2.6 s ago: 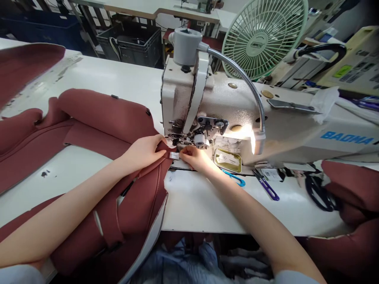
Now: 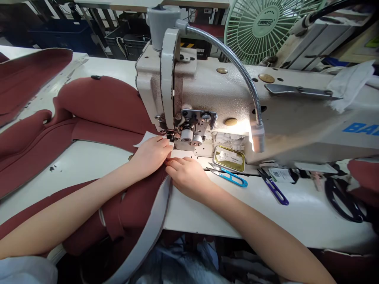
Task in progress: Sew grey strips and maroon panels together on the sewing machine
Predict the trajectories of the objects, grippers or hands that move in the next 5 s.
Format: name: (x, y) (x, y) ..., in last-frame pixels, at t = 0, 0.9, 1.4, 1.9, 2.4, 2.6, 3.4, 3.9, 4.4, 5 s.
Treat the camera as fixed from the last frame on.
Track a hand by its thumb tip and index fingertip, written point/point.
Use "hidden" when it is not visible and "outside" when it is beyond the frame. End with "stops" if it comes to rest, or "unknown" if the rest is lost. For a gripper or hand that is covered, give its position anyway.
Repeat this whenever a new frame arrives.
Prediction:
maroon seat cover with grey strips: (113, 144) (116, 142) (113, 140) (110, 136) (101, 130) (100, 129) (87, 136) (88, 132) stops
left hand: (167, 149)/(166, 155) (135, 168)/(158, 167) (160, 157)/(166, 159) (169, 151)/(168, 153) (167, 146)/(168, 150) (164, 148)/(168, 147) (153, 159)/(164, 151) (164, 149)/(167, 150) (165, 146)/(165, 150) (168, 147)/(165, 152)
right hand: (171, 171)/(170, 173) (179, 179)/(176, 180) (181, 176)/(180, 178) (175, 172)/(170, 162) (171, 159)/(169, 155) (170, 157)/(168, 153) (166, 165)/(163, 155) (160, 161)/(160, 150) (151, 163)/(153, 156) (157, 164)/(154, 158)

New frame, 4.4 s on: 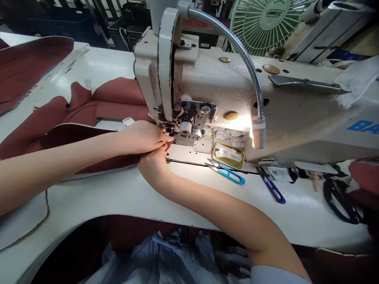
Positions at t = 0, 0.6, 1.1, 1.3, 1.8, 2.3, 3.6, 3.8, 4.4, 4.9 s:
maroon seat cover with grey strips: (86, 118) (86, 119) (87, 117) (86, 117) (85, 118) (84, 117) (76, 114) (74, 111) (74, 109) (75, 107)
left hand: (164, 140)/(164, 144) (167, 141)/(164, 145) (168, 140)/(162, 148) (166, 142)/(163, 147) (156, 159)/(165, 152) (163, 150)/(173, 153) (159, 153)/(159, 156) (162, 151)/(162, 153) (160, 150)/(162, 154) (155, 152)/(154, 160)
right hand: (150, 157)/(152, 150) (155, 157)/(153, 151) (155, 162)/(154, 163) (157, 160)/(155, 158) (131, 184)/(129, 184) (143, 179)/(142, 180) (166, 168)/(161, 160) (164, 171)/(159, 161) (164, 169)/(161, 157) (165, 172)/(160, 163)

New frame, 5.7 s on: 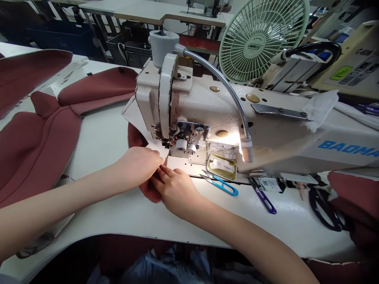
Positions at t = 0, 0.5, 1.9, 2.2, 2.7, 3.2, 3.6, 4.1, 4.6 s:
maroon seat cover with grey strips: (70, 118) (72, 119) (74, 115) (72, 114) (68, 109) (61, 104) (51, 106) (65, 106) (12, 167)
left hand: (155, 178)/(155, 171) (151, 177)/(158, 167) (158, 155)/(159, 162) (160, 156)/(162, 158) (160, 149)/(165, 153) (161, 146)/(164, 151) (154, 147)/(161, 150) (30, 139)/(47, 131) (82, 149)/(82, 156)
right hand: (160, 189)/(152, 175) (165, 178)/(161, 178) (166, 168)/(162, 169) (169, 166)/(165, 163) (172, 161)/(168, 153) (172, 161)/(167, 153) (171, 160)/(166, 153) (167, 161)/(163, 157) (161, 167)/(156, 161)

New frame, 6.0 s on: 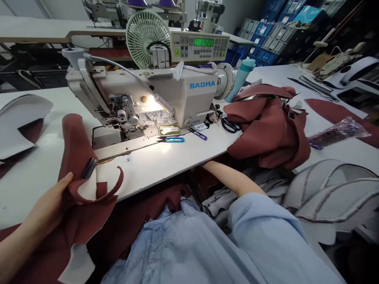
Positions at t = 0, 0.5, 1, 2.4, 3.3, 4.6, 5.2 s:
maroon seat cover with grey strips: hidden hidden outside outside outside (17, 202) (48, 163)

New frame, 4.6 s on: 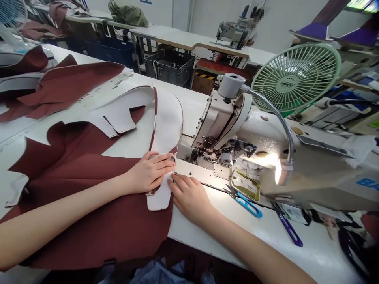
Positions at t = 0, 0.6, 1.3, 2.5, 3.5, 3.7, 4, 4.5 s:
maroon seat cover with grey strips: (98, 181) (132, 154) (134, 151) (134, 160) (138, 148) (139, 144) (143, 144) (146, 140)
left hand: (164, 174)/(178, 169) (186, 158)/(191, 157) (188, 158)/(190, 159) (190, 166)/(193, 164) (190, 169)/(195, 168) (191, 165)/(195, 165) (187, 168)/(194, 168) (188, 162)/(194, 164)
right hand: (173, 194)/(168, 182) (197, 174)/(191, 165) (198, 175)/(193, 165) (196, 178)/(192, 173) (192, 181)/(188, 174) (191, 177)/(187, 170) (188, 183)/(184, 175) (187, 184)/(183, 179)

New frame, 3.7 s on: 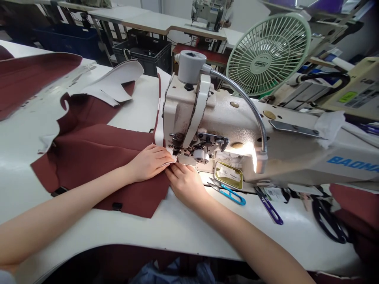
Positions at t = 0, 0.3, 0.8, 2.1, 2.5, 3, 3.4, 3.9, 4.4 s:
maroon seat cover with grey strips: (101, 150) (106, 149) (110, 144) (114, 139) (115, 136) (113, 133) stops
left hand: (168, 164)/(174, 162) (164, 167)/(173, 166) (165, 161)/(174, 161) (169, 157)/(173, 160) (170, 157)/(172, 158) (167, 152)/(171, 154) (168, 155)/(171, 159) (168, 157)/(168, 161) (169, 157)/(168, 162)
right hand: (171, 176)/(167, 168) (169, 182)/(163, 175) (166, 185)/(163, 179) (172, 175)/(166, 166) (170, 178)/(164, 170) (169, 177)/(165, 168) (170, 176)/(165, 166) (169, 176)/(166, 165) (166, 178)/(163, 168)

